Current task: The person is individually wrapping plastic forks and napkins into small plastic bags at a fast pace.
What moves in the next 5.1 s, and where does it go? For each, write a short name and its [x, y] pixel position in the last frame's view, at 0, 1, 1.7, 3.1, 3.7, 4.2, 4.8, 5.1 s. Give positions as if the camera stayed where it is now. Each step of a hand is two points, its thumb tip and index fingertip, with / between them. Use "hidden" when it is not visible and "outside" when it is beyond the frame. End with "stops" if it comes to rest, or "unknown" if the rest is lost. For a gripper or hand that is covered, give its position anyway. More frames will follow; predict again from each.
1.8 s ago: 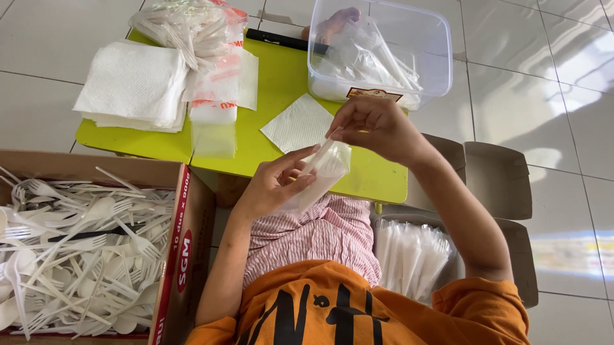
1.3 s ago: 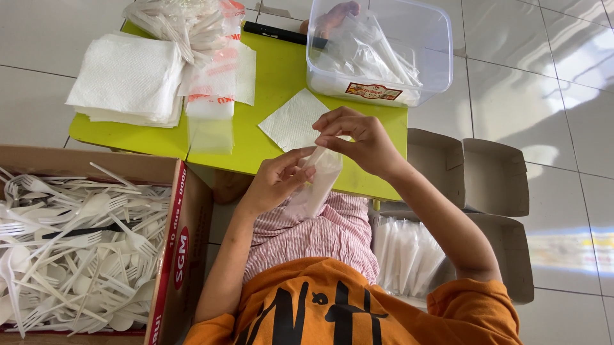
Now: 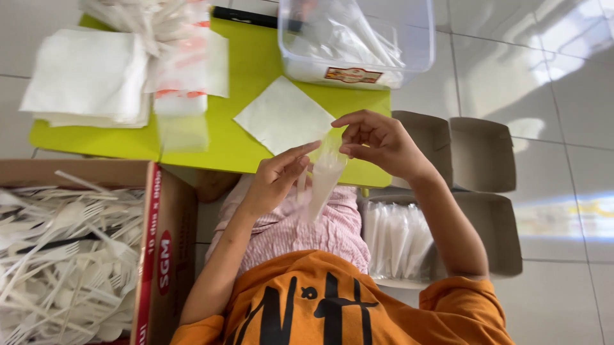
clear bag with napkin-wrapped cutlery: [323, 180] [394, 215] hidden hidden hidden hidden hidden hidden
clear bag with napkin-wrapped cutlery: hidden hidden hidden outside [192, 113] [203, 133] [240, 144] [253, 149]
paper-wrapped toothpick: hidden hidden hidden hidden hidden hidden [244, 73] [265, 68]
left hand: [303, 163]/[315, 144] [384, 215]/[382, 184] [346, 69]/[330, 25] outside [175, 100]/[178, 105] [189, 114]/[186, 111] [231, 140]/[218, 107] [248, 145]/[237, 110]
right hand: [343, 153]/[336, 123] [405, 204]/[400, 198] [397, 98]/[423, 59] outside [179, 25]/[185, 18] [196, 23]/[194, 22] [262, 49]/[248, 56] [286, 40]/[270, 49]

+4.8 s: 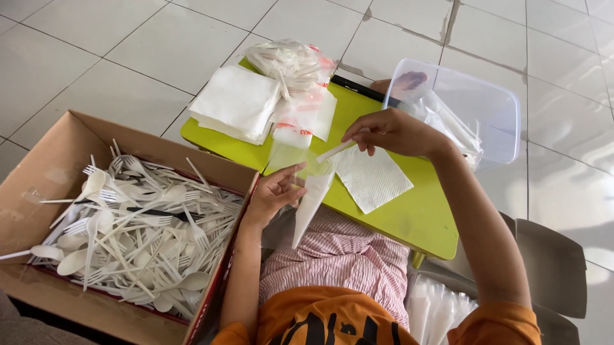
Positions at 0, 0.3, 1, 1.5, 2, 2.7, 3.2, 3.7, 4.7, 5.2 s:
clear bag with napkin-wrapped cutlery: [309, 199] [320, 208] [330, 204] [329, 204] [330, 205] [356, 188] [457, 279] [426, 312] hidden hidden
paper-wrapped toothpick: [338, 149] [356, 151] [330, 170] hidden hidden hidden hidden hidden hidden hidden
left hand: [304, 194]/[302, 165] [317, 203]/[318, 172] [325, 190]/[330, 185] [326, 190]/[330, 190] [327, 191]/[331, 187] [347, 184]/[345, 172] [458, 269]/[450, 274] [435, 295]/[427, 296] [435, 301]/[455, 295] [424, 150]/[431, 116]
right hand: [358, 137]/[345, 138] [381, 137]/[365, 139] [337, 167]/[332, 159] [328, 179]/[325, 167] [331, 170]/[327, 167] [360, 211]/[410, 147] [433, 286]/[449, 261] [426, 326]/[430, 324] [435, 314]/[431, 322] [443, 132]/[443, 115]

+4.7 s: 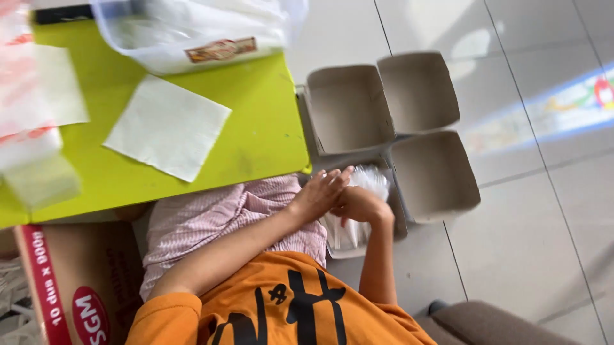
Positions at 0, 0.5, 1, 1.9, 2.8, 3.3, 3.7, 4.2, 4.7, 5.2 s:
left hand: [337, 193]/[348, 178] [172, 78]/[124, 25] [168, 93]/[114, 33] [150, 80]/[70, 23] outside outside outside outside outside outside
right hand: [334, 211]/[337, 218] [200, 26]/[180, 0] [212, 26]/outside outside outside outside outside outside outside [15, 59]/outside

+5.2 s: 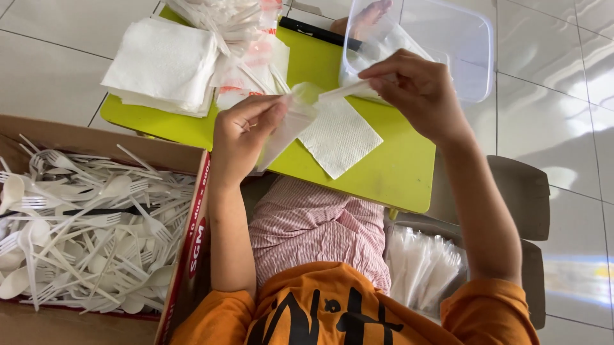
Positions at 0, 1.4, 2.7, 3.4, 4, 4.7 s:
clear bag with napkin-wrapped cutlery: [285, 129] [329, 150] [403, 242] [407, 252] hidden hidden
paper-wrapped toothpick: [347, 90] [337, 120] hidden hidden hidden hidden
left hand: [285, 111]/[289, 98] [330, 133]/[336, 119] [436, 225]/[447, 230] [406, 269]/[424, 267] [407, 274]/[432, 277] [370, 87]/[371, 67]
right hand: [372, 82]/[364, 76] [335, 126]/[338, 123] [390, 252]/[405, 247] [421, 284]/[423, 283] [421, 290]/[424, 290] [419, 61]/[422, 28]

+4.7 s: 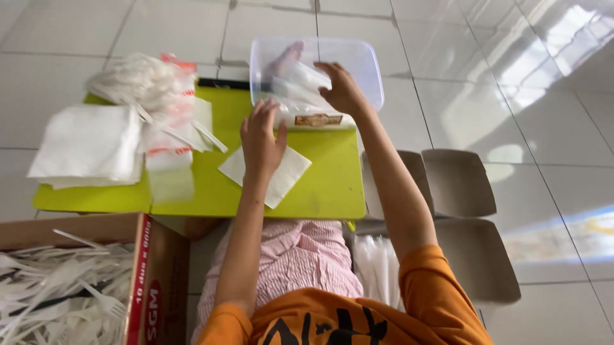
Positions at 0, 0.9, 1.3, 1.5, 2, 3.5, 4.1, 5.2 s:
clear bag with napkin-wrapped cutlery: hidden [214, 119] [104, 179] [98, 172] [156, 163] [272, 166] [308, 155] [388, 255]
paper-wrapped toothpick: [211, 137] [199, 141] [192, 144] [189, 126] [160, 118] hidden hidden hidden
left hand: [284, 124]/[279, 107] [195, 124]/[195, 109] [82, 160]/[86, 162] [69, 167]/[74, 165] [144, 154]/[145, 148] [267, 142]/[269, 136] [300, 148]/[297, 139] [373, 301]/[382, 290]
right hand: [323, 91]/[315, 64] [209, 140]/[218, 99] [207, 156]/[208, 143] [207, 131]/[206, 130] [187, 109]/[181, 111] [257, 128]/[262, 136] [319, 178]/[336, 93] [396, 255]/[396, 246]

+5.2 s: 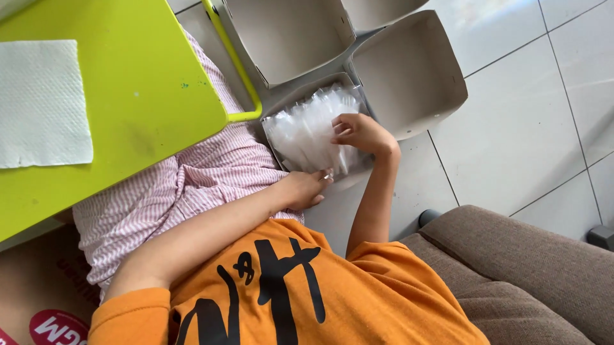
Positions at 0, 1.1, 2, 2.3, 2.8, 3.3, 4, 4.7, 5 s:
clear bag with napkin-wrapped cutlery: hidden outside outside outside outside outside outside [22, 199] [1, 197]
left hand: [319, 197]/[327, 181] outside outside outside outside outside outside outside outside
right hand: [333, 142]/[332, 128] outside unknown

